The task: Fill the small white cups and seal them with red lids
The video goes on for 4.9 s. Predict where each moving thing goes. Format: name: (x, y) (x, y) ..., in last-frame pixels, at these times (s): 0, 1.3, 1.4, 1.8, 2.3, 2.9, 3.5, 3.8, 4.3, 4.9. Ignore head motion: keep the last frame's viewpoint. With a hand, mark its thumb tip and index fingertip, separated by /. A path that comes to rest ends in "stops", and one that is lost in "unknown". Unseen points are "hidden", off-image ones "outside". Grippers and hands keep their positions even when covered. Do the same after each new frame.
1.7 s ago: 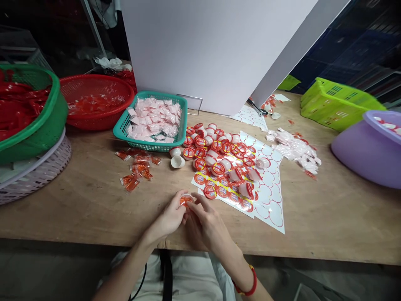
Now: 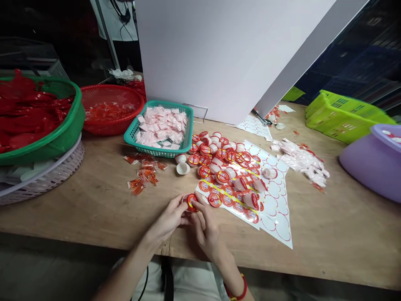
small white cup: (187, 204) (197, 206) (198, 207) (197, 205) (198, 208) (194, 214) (187, 215) (187, 218) (199, 207) (205, 211)
red round lid: (192, 202) (200, 198) (200, 200) (199, 196) (204, 202) (201, 215) (192, 216) (192, 219) (197, 215) (207, 213)
left hand: (195, 202)/(198, 197) (197, 213)/(197, 193) (197, 211)/(197, 194) (194, 209)/(198, 193) (196, 213)/(200, 193) (194, 220)/(201, 202) (186, 203)/(191, 202) (181, 203)/(185, 204) (197, 208)/(196, 201) (204, 207)/(203, 203)
right hand: (195, 215)/(191, 202) (198, 215)/(201, 199) (201, 215)/(203, 200) (203, 213)/(202, 201) (201, 218)/(199, 208) (200, 228)/(203, 202) (188, 224)/(192, 203) (187, 227)/(191, 202) (203, 216)/(201, 200) (204, 221)/(208, 204)

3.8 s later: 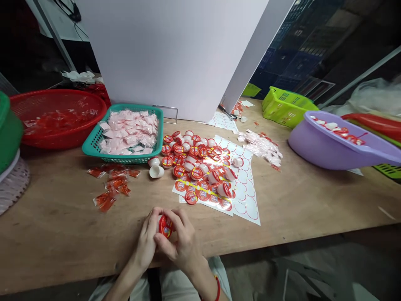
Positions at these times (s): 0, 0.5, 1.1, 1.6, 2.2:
small white cup: (160, 226) (171, 212) (178, 214) (177, 218) (175, 223)
red round lid: (165, 226) (170, 220) (181, 215) (184, 219) (182, 225)
left hand: (155, 210)/(161, 211) (169, 213)/(170, 205) (177, 210)/(179, 205) (179, 214)/(180, 208) (178, 213)/(180, 213)
right hand: (157, 236)/(161, 208) (175, 220)/(173, 204) (177, 225)/(179, 206) (181, 234)/(181, 207) (176, 238)/(176, 210)

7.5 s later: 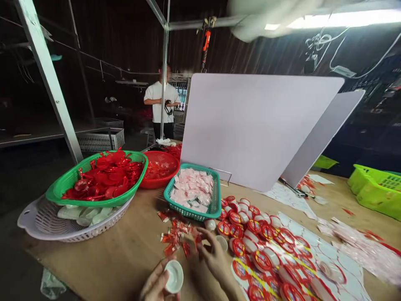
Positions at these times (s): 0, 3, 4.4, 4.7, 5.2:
small white cup: (173, 277) (192, 266) hidden (177, 262) (179, 274)
pale pink packet: hidden hidden (180, 257) (178, 260) (179, 272)
left hand: (167, 266)/(174, 257) (187, 255)/(191, 255) unknown
right hand: (198, 240)/(196, 227) (286, 249)/(282, 245) (184, 254)/(179, 260) (182, 262)/(175, 264) (187, 268)/(187, 265)

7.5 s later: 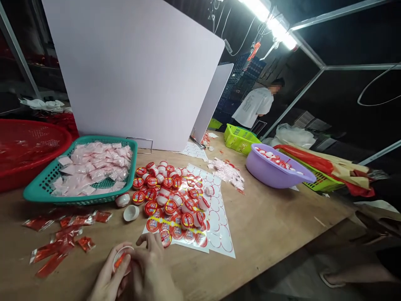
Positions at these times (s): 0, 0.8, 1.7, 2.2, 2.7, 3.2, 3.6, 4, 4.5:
small white cup: hidden (125, 274) (121, 284) (126, 298) (171, 232) hidden hidden hidden hidden
small white cup: (131, 213) (131, 213) (131, 213) (131, 213) (131, 213) (139, 213) (85, 280) (78, 289) (64, 279)
red round lid: hidden (148, 245) (125, 269) (135, 297) (169, 227) hidden hidden hidden hidden
right hand: (134, 263)/(125, 261) (153, 249)/(153, 242) (132, 290)/(130, 267) outside/(130, 292) (165, 233)/(167, 232) (168, 232)/(168, 231) (126, 238)/(123, 238) (114, 184)/(113, 184) (108, 190)/(112, 187)

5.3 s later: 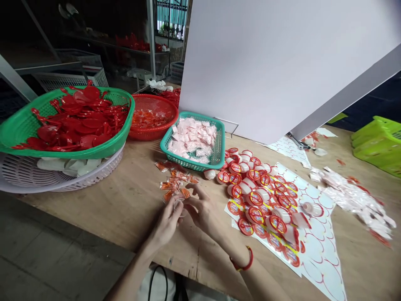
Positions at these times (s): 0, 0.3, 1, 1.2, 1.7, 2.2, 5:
small white cup: (177, 207) (174, 212) (177, 213) (182, 214) (199, 221) (207, 222) (247, 257)
red round lid: (246, 227) (246, 227) (246, 227) (246, 227) (246, 227) (245, 222) (245, 260)
orange sauce sachet: (185, 192) (184, 196) (180, 207) (182, 213) (201, 220) (210, 222) hidden
pale pink packet: (179, 201) (174, 210) (176, 215) hidden hidden hidden hidden
left hand: (186, 203)/(186, 198) (177, 204)/(179, 205) (177, 200)/(183, 204) (182, 201)/(191, 205) (207, 214)/(205, 212) (224, 225)/(217, 216) (252, 252)/(248, 244)
right hand: (188, 202)/(181, 204) (182, 210)/(174, 205) (186, 210)/(182, 211) (189, 215)/(183, 219) (205, 224)/(204, 212) (236, 224)/(235, 221) (277, 267)/(269, 238)

